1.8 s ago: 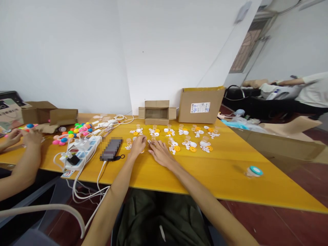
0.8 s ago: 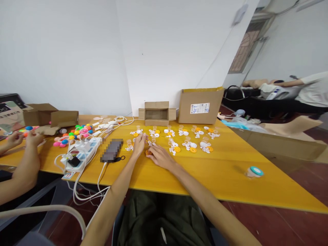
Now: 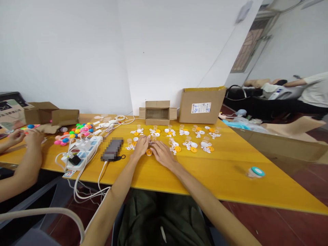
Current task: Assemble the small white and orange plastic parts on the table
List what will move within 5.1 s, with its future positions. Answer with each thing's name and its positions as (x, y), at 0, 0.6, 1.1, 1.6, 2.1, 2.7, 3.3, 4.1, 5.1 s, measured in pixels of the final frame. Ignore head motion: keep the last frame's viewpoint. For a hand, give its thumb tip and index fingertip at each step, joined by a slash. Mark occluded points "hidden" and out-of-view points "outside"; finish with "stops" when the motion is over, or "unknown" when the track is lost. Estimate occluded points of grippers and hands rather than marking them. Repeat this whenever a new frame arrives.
orange plastic cap: (149, 152) (149, 152) (149, 151) (148, 149) (150, 149) (150, 148) (153, 147) (157, 146) hidden
left hand: (150, 135)/(150, 144) (149, 134)/(150, 144) (148, 136)/(150, 145) (147, 153)/(150, 147) (150, 152)/(149, 151) (151, 153)/(150, 151) (150, 153)/(150, 152) (152, 153)/(150, 151) (152, 154)/(154, 149)
right hand: (150, 150)/(148, 149) (148, 154)/(149, 155) (149, 153)/(149, 154) (150, 151)/(150, 153) (149, 151)/(151, 154) (150, 151)/(151, 154) (153, 146)/(153, 149) (158, 148)/(156, 149) (153, 152)/(149, 153)

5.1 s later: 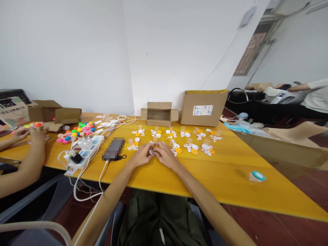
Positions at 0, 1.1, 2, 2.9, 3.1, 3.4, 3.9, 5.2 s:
left hand: (153, 155)/(155, 149) (152, 155)/(155, 151) (153, 154)/(155, 155) (152, 150)/(152, 152) (150, 147)/(150, 150) (149, 148)/(150, 150) (149, 148)/(151, 150) (154, 155)/(155, 152)
right hand: (154, 152)/(150, 154) (157, 149)/(155, 152) (156, 152)/(154, 155) (155, 152)/(153, 155) (158, 149)/(155, 151) (159, 147)/(157, 150) (157, 150)/(153, 151) (160, 150)/(155, 150)

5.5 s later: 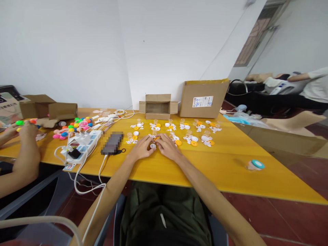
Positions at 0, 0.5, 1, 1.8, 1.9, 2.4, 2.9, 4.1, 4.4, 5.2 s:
left hand: (154, 148)/(155, 145) (152, 146)/(155, 144) (150, 143)/(152, 144) stops

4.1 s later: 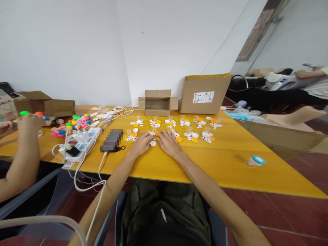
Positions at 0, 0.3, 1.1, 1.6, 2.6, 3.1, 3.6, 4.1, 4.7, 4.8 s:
small clear plastic cup: (154, 131) (154, 131) (154, 131) (154, 132) (152, 137) (152, 140) (153, 140) (153, 140) hidden hidden
left hand: (149, 140)/(155, 141) (148, 140)/(156, 141) (148, 139)/(154, 136) (148, 139)/(153, 135) (147, 141)/(152, 138) (153, 145)/(153, 142) (153, 144)/(153, 143) (153, 144)/(153, 143) (155, 143)/(155, 140) (156, 143)/(156, 140)
right hand: (157, 139)/(154, 136) (158, 139)/(153, 136) (159, 140)/(151, 137) (157, 140)/(150, 137) (155, 142)/(151, 144) (157, 143)/(150, 145) (157, 144)/(150, 146) (157, 144)/(150, 146) (156, 138)/(153, 138) (156, 138)/(153, 138)

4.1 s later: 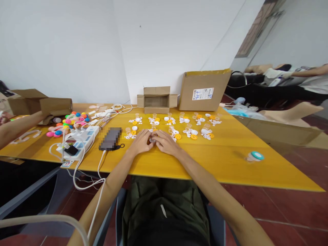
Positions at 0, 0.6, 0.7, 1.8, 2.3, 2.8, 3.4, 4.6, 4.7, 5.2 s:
left hand: (152, 142)/(152, 140) (154, 140)/(154, 138) (155, 141)/(156, 138) (147, 134)/(149, 136) (146, 133)/(149, 135) (146, 133)/(148, 135) (152, 137)/(154, 139) stops
right hand: (156, 141)/(150, 143) (155, 136)/(152, 136) (155, 136)/(152, 135) (154, 138)/(152, 139) (151, 141)/(151, 144) (150, 142)/(147, 141) (152, 139)/(152, 138) (155, 139)/(152, 140) stops

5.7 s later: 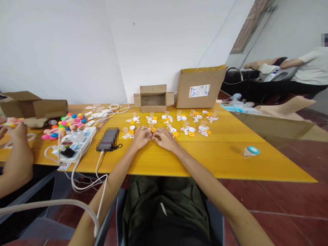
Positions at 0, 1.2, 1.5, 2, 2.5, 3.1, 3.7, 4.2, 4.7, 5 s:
bunch of white, orange and clear plastic parts: (204, 130) (204, 130) (204, 130) (204, 130) (204, 130) (204, 130) hidden hidden hidden (213, 125)
left hand: (150, 135)/(152, 137) (148, 134)/(151, 133) (148, 137)/(152, 134) (150, 136)/(151, 132) (152, 137)/(152, 130) (152, 136)/(152, 130) (153, 138)/(155, 132) stops
right hand: (153, 138)/(152, 140) (153, 137)/(152, 139) (153, 137)/(151, 138) (155, 133)/(152, 135) (157, 136)/(151, 133) (158, 137)/(155, 136) (195, 129)/(195, 125) (195, 126)/(194, 124) (198, 125)/(196, 125) (203, 124)/(201, 124)

